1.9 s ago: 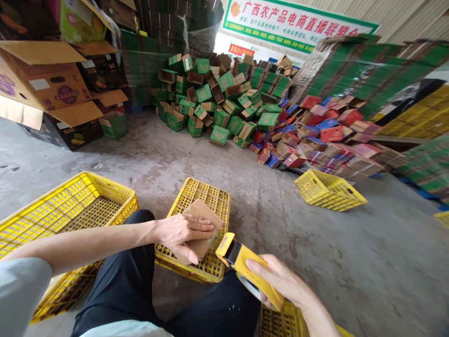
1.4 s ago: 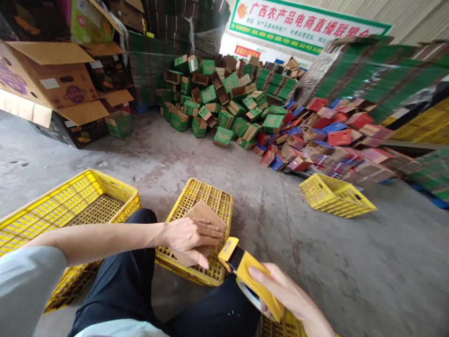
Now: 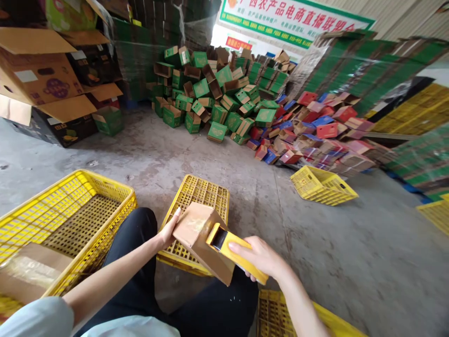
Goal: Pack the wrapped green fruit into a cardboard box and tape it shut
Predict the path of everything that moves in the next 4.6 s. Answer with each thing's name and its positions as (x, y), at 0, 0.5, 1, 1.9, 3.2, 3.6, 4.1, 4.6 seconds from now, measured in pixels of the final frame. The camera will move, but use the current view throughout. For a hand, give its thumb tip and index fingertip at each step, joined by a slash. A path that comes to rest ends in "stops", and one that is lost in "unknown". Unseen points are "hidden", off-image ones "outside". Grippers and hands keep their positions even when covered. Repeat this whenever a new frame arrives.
small brown cardboard box: (202, 241) (193, 237) (195, 237) (195, 238) (194, 238) (193, 236) (195, 236) (198, 236)
yellow tape dispenser: (236, 254) (200, 225) (201, 226) (215, 235) (223, 243) (230, 251) (231, 253) (242, 266)
left hand: (178, 206)/(194, 214) (173, 218)/(178, 204) (180, 233)/(187, 209) (185, 246)/(195, 218) (194, 254)/(205, 224) (194, 254)/(205, 225) (202, 262)/(214, 233) (201, 260)/(213, 236)
right hand: (229, 242)/(237, 256) (192, 216)/(199, 228) (194, 216)/(200, 229) (209, 225)/(214, 238) (215, 232)/(222, 247) (224, 241)/(232, 255) (225, 241)/(231, 257) (237, 253)/(243, 268)

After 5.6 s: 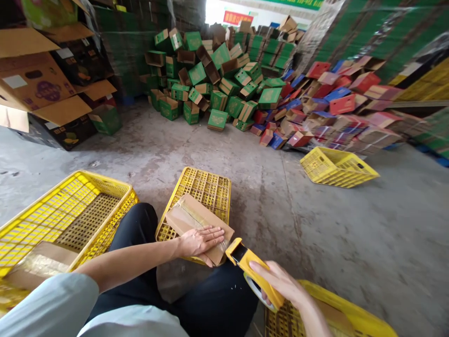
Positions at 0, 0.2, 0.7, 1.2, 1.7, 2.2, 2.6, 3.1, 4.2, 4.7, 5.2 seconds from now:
small brown cardboard box: (199, 229) (200, 230) (200, 230) (200, 229) (199, 232) (205, 243) (193, 229) (181, 223) (193, 223) stops
yellow tape dispenser: (255, 273) (252, 273) (265, 286) (250, 272) (249, 272) (266, 272) (228, 234) (219, 229) (231, 251) (244, 265) (239, 262)
left hand: (213, 266)/(224, 239) (214, 269)/(227, 242) (218, 270)/(228, 243) (219, 273)/(230, 243) (184, 198)/(183, 207) (177, 210)/(186, 226) (173, 199)/(180, 202) (180, 234)/(195, 207) (191, 247)/(207, 220) (190, 248)/(208, 223) (199, 255)/(216, 228)
right hand: (249, 259)/(256, 273) (245, 258)/(252, 272) (259, 269)/(263, 283) (240, 257)/(251, 273) (238, 256)/(248, 271) (250, 259)/(267, 272) (216, 222)/(230, 238) (212, 218)/(220, 233) (227, 238)/(233, 251) (239, 251)/(246, 259) (238, 250)/(240, 257)

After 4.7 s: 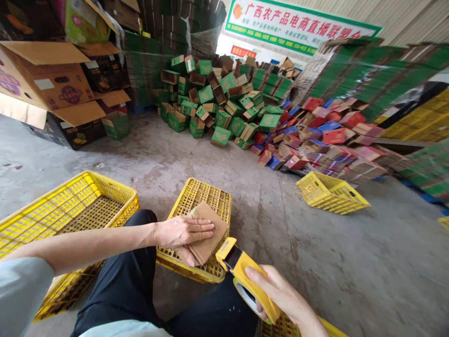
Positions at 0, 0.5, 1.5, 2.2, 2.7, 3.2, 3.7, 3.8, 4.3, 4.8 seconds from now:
small brown cardboard box: (202, 233) (201, 232) (196, 233) (199, 254) stops
yellow tape dispenser: (248, 280) (242, 277) (233, 275) (226, 263) (203, 242) (203, 243) (218, 261) (220, 261) (219, 262) (229, 273)
left hand: (196, 258)/(214, 234) (204, 266)/(222, 240) (195, 208)/(194, 213) (179, 214)/(195, 227) (177, 241)/(187, 219) (176, 257)/(189, 222) (176, 259)/(189, 225) (177, 261)/(190, 226) (185, 275)/(201, 237) (186, 280)/(202, 241)
right hand: (244, 264)/(248, 274) (242, 264)/(242, 273) (229, 261)/(233, 273) (220, 250)/(225, 268) (195, 229)/(202, 244) (198, 233)/(204, 250) (213, 248)/(220, 265) (213, 248)/(220, 265) (213, 250)/(219, 266) (222, 258)/(229, 276)

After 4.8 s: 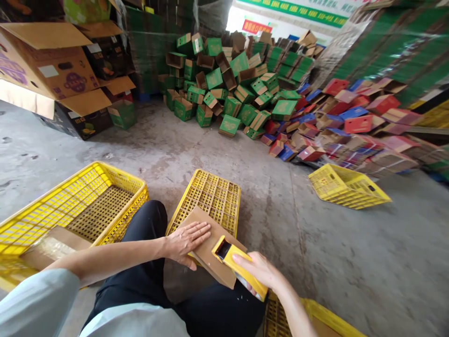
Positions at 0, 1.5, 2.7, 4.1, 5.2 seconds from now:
yellow tape dispenser: (240, 268) (250, 281) (276, 306) (265, 296) (245, 261)
left hand: (196, 271)/(212, 234) (209, 290)/(226, 250) (216, 296)/(232, 258) unknown
right hand: (232, 253)/(240, 271) (246, 270)/(251, 284) (263, 286)/(269, 301) (258, 279)/(265, 293) (238, 246)/(244, 261)

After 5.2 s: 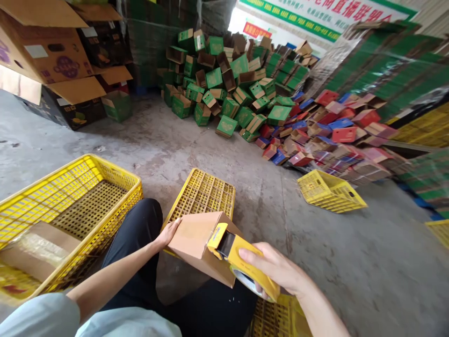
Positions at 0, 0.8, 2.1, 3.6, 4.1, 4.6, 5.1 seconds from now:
yellow tape dispenser: (243, 262) (219, 244) (225, 246) (250, 266) (252, 270) (249, 271) (260, 283)
right hand: (238, 247)/(241, 261) (209, 228)/(220, 248) (218, 235)/(227, 251) (242, 255)/(249, 266) (252, 263)/(250, 269) (246, 263)/(248, 271) (263, 276)/(255, 278)

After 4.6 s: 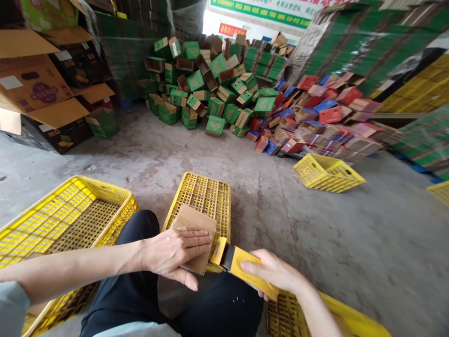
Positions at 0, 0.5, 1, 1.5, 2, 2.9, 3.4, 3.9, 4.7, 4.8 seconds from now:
small brown cardboard box: (192, 240) (195, 241) (193, 239) (177, 236) (191, 247) (187, 247) (191, 252) (192, 251) stops
yellow tape dispenser: (244, 268) (256, 279) (242, 267) (223, 266) (214, 251) (194, 237) (203, 244) (210, 248) (221, 256) (220, 255)
left hand: (195, 292)/(215, 248) (204, 285)/(220, 252) (199, 278)/(218, 247) (167, 227)/(179, 228) (172, 225)/(191, 233) (173, 252)/(180, 213) (179, 256)/(186, 216) (176, 261)/(188, 225) (178, 269)/(191, 232) (182, 271)/(194, 232)
right hand: (239, 260)/(245, 268) (256, 270)/(253, 274) (236, 262)/(243, 270) (217, 257)/(221, 264) (207, 242)/(214, 254) (187, 228)/(195, 242) (197, 236)/(205, 250) (202, 238)/(211, 252) (213, 245)/(221, 259) (212, 244)/(221, 260)

